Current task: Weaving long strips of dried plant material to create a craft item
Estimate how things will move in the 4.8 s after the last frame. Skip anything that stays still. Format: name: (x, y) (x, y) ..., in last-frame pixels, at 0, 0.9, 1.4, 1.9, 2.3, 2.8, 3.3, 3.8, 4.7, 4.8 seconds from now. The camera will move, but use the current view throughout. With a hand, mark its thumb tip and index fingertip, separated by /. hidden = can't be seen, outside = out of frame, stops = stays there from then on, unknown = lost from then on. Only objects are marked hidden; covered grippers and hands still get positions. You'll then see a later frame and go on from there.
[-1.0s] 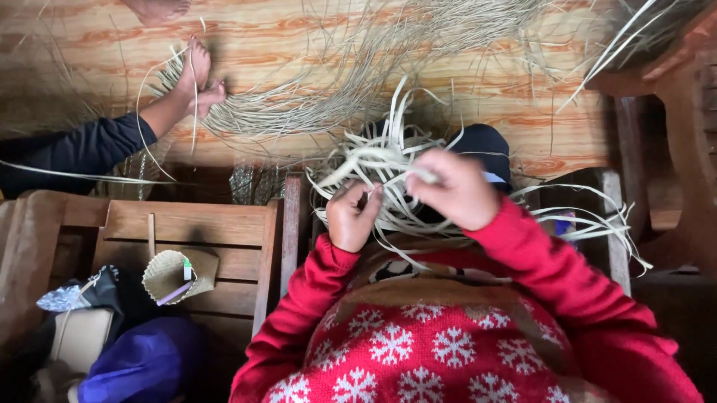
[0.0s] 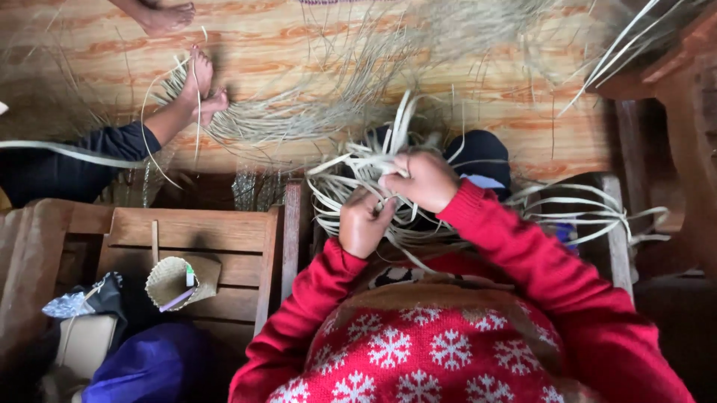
partly woven bundle of pale plant strips: (379, 185) (383, 182) (385, 184) (388, 185) (390, 191) (390, 192) (396, 187) (394, 189) (387, 188) (386, 189)
left hand: (396, 196)/(390, 198) (388, 198)/(386, 190) (397, 187)/(395, 188) (404, 199)/(396, 197) (383, 192)/(383, 187) (392, 195)/(390, 191) (390, 189)/(389, 190) (388, 192)/(384, 192) (340, 114)/(338, 115) (271, 69)/(279, 73)
right hand: (382, 183)/(395, 185) (388, 192)/(387, 192) (399, 183)/(414, 182) (388, 185)/(412, 181) (398, 223)/(407, 213) (397, 211)/(400, 207) (413, 189)/(426, 173) (399, 217)/(414, 214) (421, 238)/(424, 237) (432, 234)/(431, 235)

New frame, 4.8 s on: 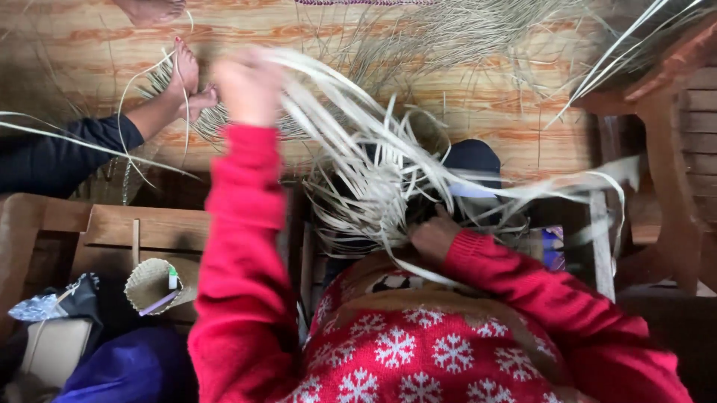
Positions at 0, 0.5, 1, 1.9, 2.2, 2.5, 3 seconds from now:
partly woven bundle of pale plant strips: (379, 193) (378, 187) (383, 186) (383, 186) (381, 180) (385, 181) (394, 162)
left hand: (268, 67)/(275, 71) (69, 170)/(73, 182) (348, 188)/(357, 167) (361, 244)/(343, 232) (363, 191)/(367, 184) (233, 186)/(228, 173) (265, 241)/(263, 227)
right hand: (421, 238)/(420, 239) (487, 226)/(488, 225) (417, 273)/(414, 194) (435, 222)/(444, 172) (404, 234)/(412, 209) (407, 227)/(420, 212) (412, 222)/(407, 213)

